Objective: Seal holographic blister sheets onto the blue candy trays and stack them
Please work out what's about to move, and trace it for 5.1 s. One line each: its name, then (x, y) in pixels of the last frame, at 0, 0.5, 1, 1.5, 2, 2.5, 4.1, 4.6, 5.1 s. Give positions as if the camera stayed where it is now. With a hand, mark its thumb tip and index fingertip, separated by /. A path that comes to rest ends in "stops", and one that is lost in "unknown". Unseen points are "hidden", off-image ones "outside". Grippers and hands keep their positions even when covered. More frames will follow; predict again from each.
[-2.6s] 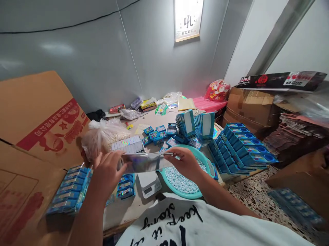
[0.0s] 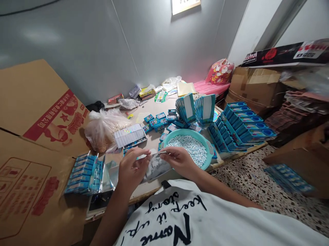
holographic sticker sheet: (155, 167) (157, 164) (157, 161) (148, 159) (119, 148) (119, 154) (160, 168) (159, 160) (173, 157)
left hand: (149, 158)/(149, 153) (149, 159)/(148, 151) (149, 155)/(150, 149) (142, 151)/(141, 145) (137, 155)/(136, 145) (140, 167)/(142, 167) (155, 166)/(156, 165) (155, 156)/(151, 160) (159, 154)/(157, 156)
right hand: (160, 155)/(158, 157) (163, 151)/(160, 153) (161, 150)/(158, 152) (154, 147)/(150, 149) (154, 150)/(145, 148) (160, 159)/(147, 157) (165, 163)/(163, 153) (175, 154)/(177, 158) (194, 160)/(195, 156)

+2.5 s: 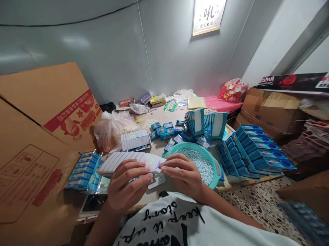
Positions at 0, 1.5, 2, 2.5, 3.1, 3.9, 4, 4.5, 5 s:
holographic sticker sheet: (132, 161) (158, 180) (163, 171) (184, 169) (164, 183) (161, 183) (170, 175) (179, 176) (174, 173)
left hand: (148, 177)/(152, 178) (160, 177)/(161, 177) (162, 167)/(156, 170) (167, 167)/(164, 168) (140, 181)/(144, 176) (147, 176)/(147, 173) (151, 174)/(152, 173) (165, 168)/(166, 168) (158, 170)/(159, 167)
right hand: (170, 174)/(161, 170) (171, 176)/(170, 165) (182, 169)/(183, 173) (204, 180)/(204, 176) (168, 182)/(169, 178) (164, 174)/(163, 166) (158, 174)/(156, 170) (173, 165)/(174, 170) (171, 166)/(171, 170)

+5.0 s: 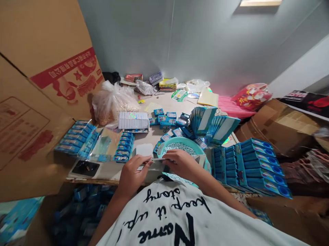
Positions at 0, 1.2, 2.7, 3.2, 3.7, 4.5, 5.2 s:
holographic sticker sheet: (164, 164) (167, 164) (181, 160) stops
small holographic sticker: hidden hidden (101, 162) (116, 150) (121, 146) (124, 146) hidden
left hand: (150, 162)/(153, 159) (145, 167)/(147, 161) (103, 161)/(98, 164) (112, 148)/(108, 150) (120, 144)/(116, 141) (122, 146)/(123, 140) (112, 149)/(110, 150)
right hand: (165, 160)/(164, 164) (161, 161)/(158, 162) (144, 150)/(144, 142) (116, 146)/(120, 149) (122, 145)/(124, 146) (127, 146)/(131, 142) (131, 151)/(135, 157)

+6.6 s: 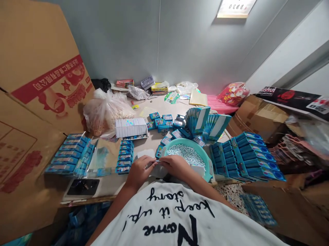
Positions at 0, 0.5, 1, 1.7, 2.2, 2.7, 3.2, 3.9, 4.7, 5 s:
holographic sticker sheet: (170, 169) (163, 172) (156, 169) (152, 169) (146, 171) (145, 171) (143, 172) (144, 174) (140, 178) (138, 180)
left hand: (156, 164)/(157, 162) (149, 166)/(151, 166) (142, 169)/(146, 161) (128, 170)/(131, 167) (124, 171)/(127, 162) (119, 172)/(122, 163) (119, 175)/(123, 173) (120, 181)/(123, 170) (118, 189)/(113, 175) (111, 188)/(112, 180)
right hand: (161, 163)/(161, 166) (155, 164)/(155, 169) (151, 160)/(152, 166) (133, 169)/(130, 167) (129, 166)/(130, 169) (124, 166)/(126, 167) (125, 171)/(126, 176) (125, 172)/(122, 177) (121, 174)/(119, 178) (116, 180)/(116, 186)

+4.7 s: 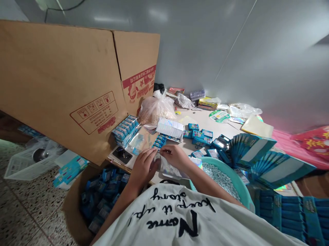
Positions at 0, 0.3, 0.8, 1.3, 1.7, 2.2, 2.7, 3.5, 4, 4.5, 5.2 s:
holographic sticker sheet: (172, 165) (171, 165) (163, 155) (168, 141) (167, 141) (169, 144) (173, 157) (181, 153) (192, 158) (219, 194) (216, 185)
small holographic sticker: hidden hidden hidden hidden hidden hidden hidden hidden hidden (182, 135) (156, 166)
left hand: (157, 161)/(158, 149) (154, 157)/(155, 153) (145, 159)/(150, 156) (150, 156)/(152, 151) (147, 155)/(149, 150) (143, 153)/(147, 149) (146, 151)/(150, 144) (151, 145)/(156, 140) (175, 141)/(178, 140) (183, 134)/(180, 134) (153, 166)/(148, 161)
right hand: (162, 152)/(159, 155) (158, 154)/(157, 158) (155, 155)/(152, 157) (156, 152)/(151, 153) (156, 150)/(151, 152) (153, 151)/(148, 151) (154, 150)/(152, 152) (159, 142)/(157, 145) (188, 138)/(186, 139) (230, 176)/(228, 178) (168, 163)/(160, 162)

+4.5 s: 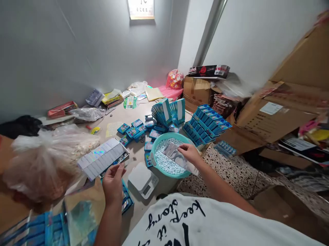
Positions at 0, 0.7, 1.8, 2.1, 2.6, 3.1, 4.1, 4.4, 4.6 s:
holographic sticker sheet: (181, 158) (175, 156) (175, 156) (175, 156) (173, 155) (166, 193) (144, 181) (132, 186) (127, 190)
small holographic sticker: (123, 166) (137, 230) (115, 187) hidden hidden hidden hidden hidden hidden
left hand: (123, 164)/(120, 166) (134, 242)/(123, 242) (112, 188)/(107, 187) (97, 192)/(98, 186) outside (166, 218)/(158, 207) (134, 236)/(134, 225) outside/(121, 231) outside/(116, 238)
right hand: (177, 148)/(177, 149) (142, 207)/(135, 216) (120, 181)/(121, 177) (122, 184)/(120, 179) (173, 156)/(171, 143) (177, 180)/(168, 187) (139, 212)/(128, 226) (127, 215)/(114, 234) (121, 219)/(110, 236)

